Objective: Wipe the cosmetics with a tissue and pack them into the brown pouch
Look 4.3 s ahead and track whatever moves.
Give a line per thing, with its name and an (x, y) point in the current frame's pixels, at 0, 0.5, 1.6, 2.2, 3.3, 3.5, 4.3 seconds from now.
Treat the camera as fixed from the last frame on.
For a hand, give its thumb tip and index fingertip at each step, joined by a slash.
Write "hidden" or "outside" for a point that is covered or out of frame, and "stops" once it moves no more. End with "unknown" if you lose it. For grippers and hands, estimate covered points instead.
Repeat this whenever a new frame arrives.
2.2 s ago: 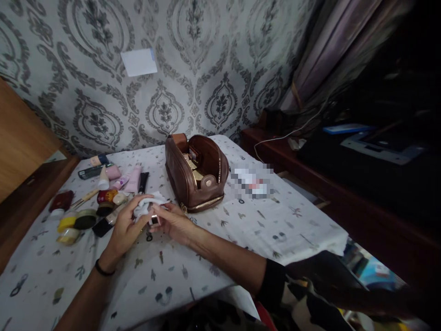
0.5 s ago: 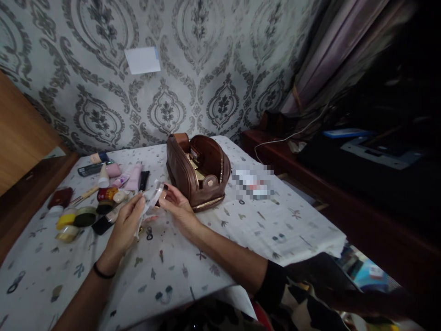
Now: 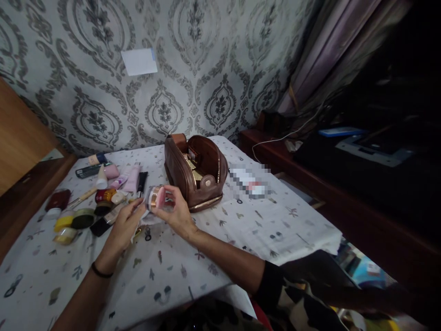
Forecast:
white tissue: (145, 210) (142, 202) (143, 198) (144, 193) (148, 190) (145, 189) (144, 195)
round pink compact: (156, 198) (151, 206) (147, 212) (148, 209) (155, 201) (151, 201) (156, 205)
left hand: (150, 202)/(151, 198) (142, 196)/(146, 194) (137, 199)/(143, 197) (147, 208)/(144, 191) (154, 210)/(152, 192) (154, 208)/(147, 188) (148, 204)/(147, 196)
right hand: (150, 208)/(161, 187) (147, 214)/(150, 195) (147, 203)/(146, 207) (150, 202)/(150, 213) (157, 193)/(150, 211) (153, 196)/(151, 216) (157, 198)/(151, 205)

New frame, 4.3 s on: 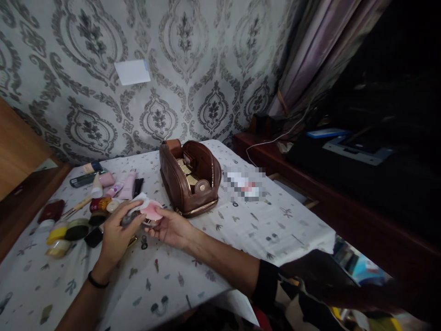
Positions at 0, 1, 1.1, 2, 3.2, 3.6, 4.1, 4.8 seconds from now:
white tissue: (139, 202) (145, 204) (147, 206) (136, 215) stops
round pink compact: (152, 212) (145, 219) (146, 220) (149, 215) (146, 217) (148, 214) (147, 218) (150, 210)
left hand: (143, 211)/(142, 203) (138, 214)/(146, 201) (140, 216)/(151, 204) (142, 209)/(141, 201) (137, 208)/(140, 199) stops
right hand: (152, 205)/(146, 212) (152, 206)/(149, 203) (151, 207)/(149, 204) (151, 212)/(152, 203) (146, 211)/(150, 207) (150, 211)/(156, 211) (149, 209)/(151, 209) (153, 206)/(158, 207)

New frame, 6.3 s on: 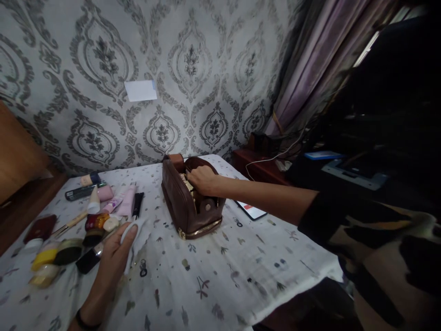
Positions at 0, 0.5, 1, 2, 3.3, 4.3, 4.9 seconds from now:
white tissue: (133, 239) (133, 240) (136, 240) (139, 239) (141, 243) (139, 238) (136, 240)
left hand: (136, 224)/(140, 224) (138, 225)/(141, 230) (140, 226)/(144, 229) (144, 227)/(146, 233) (148, 228)/(151, 235) (145, 227)/(143, 239) (138, 227)/(134, 240)
right hand: (196, 185)/(193, 182) (199, 187)/(197, 184) (200, 186)/(198, 181) (213, 194)/(203, 190) (227, 210)/(214, 221) (167, 256)/(170, 265) (133, 277)/(156, 280)

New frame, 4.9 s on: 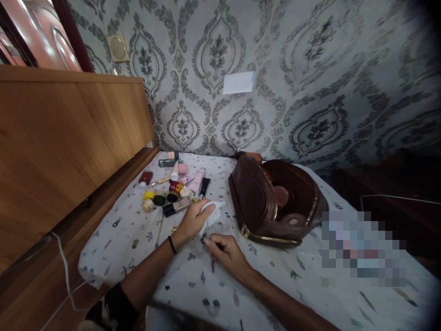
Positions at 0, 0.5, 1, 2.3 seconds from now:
white tissue: (210, 214) (163, 178) (142, 179) (185, 197)
left hand: (215, 205)/(207, 213) (162, 174)/(162, 169) (146, 182)/(144, 179) (182, 202)/(185, 190)

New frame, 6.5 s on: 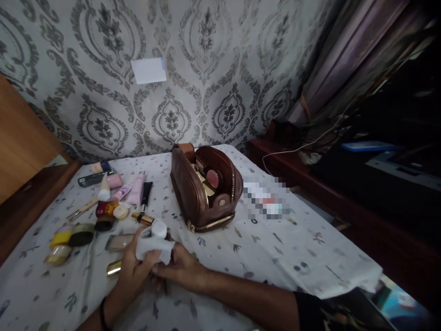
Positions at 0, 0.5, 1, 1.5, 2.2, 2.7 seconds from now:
white tissue: (154, 248) (149, 241) (156, 250) (144, 237) (156, 252) (152, 252)
dark red bottle with white cap: (158, 239) (168, 238) (163, 236) (160, 247) (169, 236) (166, 237)
left hand: (158, 243)/(157, 234) (151, 238)/(160, 233) (163, 249)/(165, 238) (151, 233)/(158, 239) (170, 264)/(170, 244) (164, 257)/(166, 242)
right hand: (149, 273)/(149, 247) (157, 251)/(156, 233) (167, 234)/(151, 227) (162, 242)/(157, 223) (167, 235)/(163, 222) (165, 238)/(163, 228)

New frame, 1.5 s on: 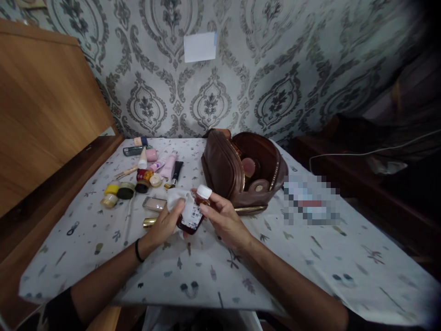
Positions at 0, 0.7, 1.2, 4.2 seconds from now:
white tissue: (178, 201) (189, 216) (185, 215) (171, 216)
dark red bottle with white cap: (194, 212) (203, 205) (200, 205) (191, 211)
left hand: (186, 199)/(190, 208) (202, 228)/(201, 213) (196, 222)/(197, 211) (191, 208)/(192, 197)
right hand: (201, 205)/(193, 191) (205, 201)/(198, 192) (204, 202)/(199, 197) (191, 221)/(194, 202)

